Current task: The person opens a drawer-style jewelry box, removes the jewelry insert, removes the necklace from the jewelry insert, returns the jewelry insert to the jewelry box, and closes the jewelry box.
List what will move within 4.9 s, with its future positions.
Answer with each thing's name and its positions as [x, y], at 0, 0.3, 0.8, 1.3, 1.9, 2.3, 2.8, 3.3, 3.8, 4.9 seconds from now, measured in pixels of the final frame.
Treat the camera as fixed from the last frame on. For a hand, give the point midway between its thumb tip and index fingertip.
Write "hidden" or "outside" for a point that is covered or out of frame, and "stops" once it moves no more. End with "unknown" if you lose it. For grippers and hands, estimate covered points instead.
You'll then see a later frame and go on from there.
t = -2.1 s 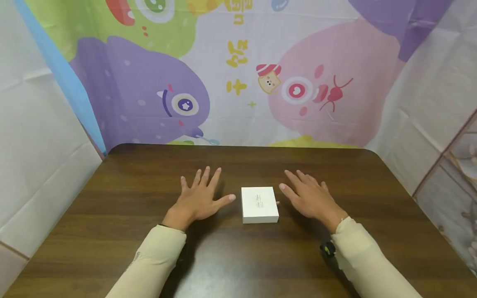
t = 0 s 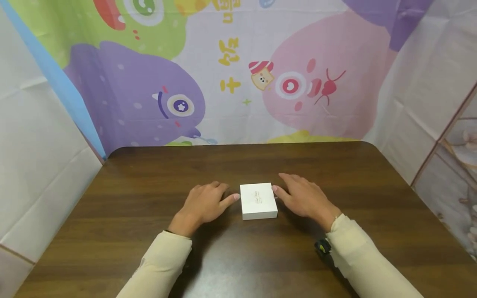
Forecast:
left hand: [231, 189] [233, 191] [235, 193] [235, 198] [237, 202] [241, 201] [242, 203] [244, 201] stops
right hand: [272, 179] [272, 181] [272, 185] [271, 186] [271, 186] [271, 187] [272, 189] [273, 190] [274, 190] [271, 193]

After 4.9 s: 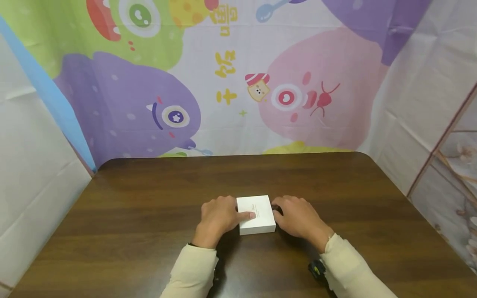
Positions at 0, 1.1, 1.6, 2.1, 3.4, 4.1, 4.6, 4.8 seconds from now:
right hand: [268, 205] [268, 207] [269, 208] [271, 210] [273, 210] stops

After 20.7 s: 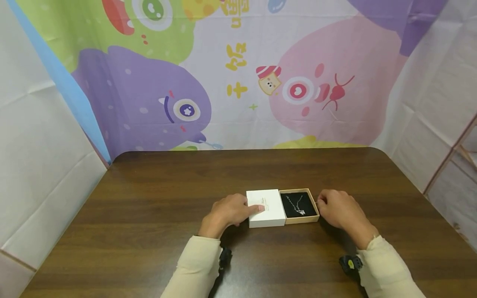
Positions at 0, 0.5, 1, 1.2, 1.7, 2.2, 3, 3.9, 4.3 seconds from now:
right hand: [312, 198] [311, 196] [308, 193] [307, 193] [305, 193] [302, 194] [301, 197] stops

